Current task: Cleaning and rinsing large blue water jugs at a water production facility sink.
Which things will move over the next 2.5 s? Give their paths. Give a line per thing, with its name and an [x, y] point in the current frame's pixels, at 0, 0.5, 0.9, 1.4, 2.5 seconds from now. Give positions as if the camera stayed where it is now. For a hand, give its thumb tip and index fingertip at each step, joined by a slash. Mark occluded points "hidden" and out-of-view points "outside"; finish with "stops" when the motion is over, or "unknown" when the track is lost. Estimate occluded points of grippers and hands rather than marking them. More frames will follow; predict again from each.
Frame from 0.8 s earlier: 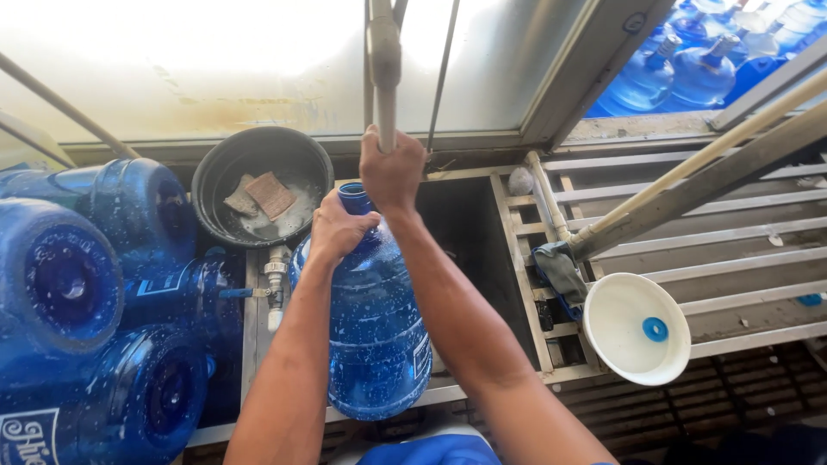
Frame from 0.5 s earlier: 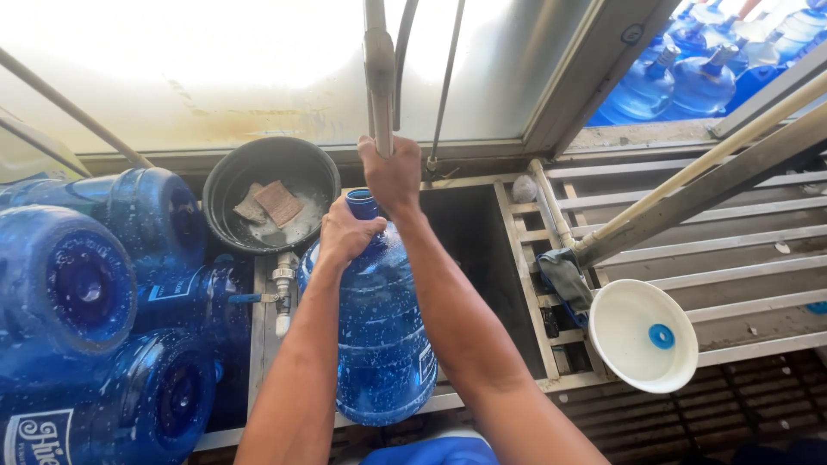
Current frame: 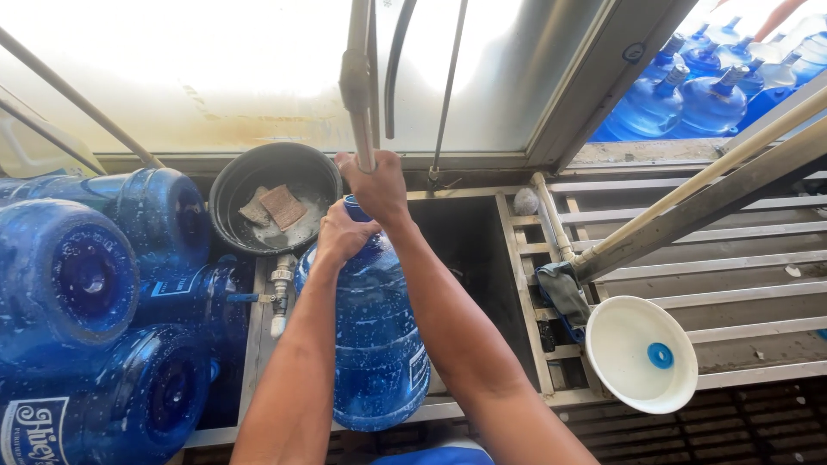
large blue water jug: [372, 325] [386, 315] [402, 275] [407, 246] [366, 270]
small blue-handled tool: hidden [458, 213] [535, 267] [537, 265] [533, 283]
left hand: [381, 226]/[362, 213] [386, 218]/[373, 211] [415, 207]/[400, 190] [377, 179]/[363, 167] [342, 182]/[325, 178]
right hand: [344, 161]/[352, 186] [442, 215]/[443, 208] [518, 268]/[528, 260] [513, 258]/[530, 250] [341, 174]/[357, 176]

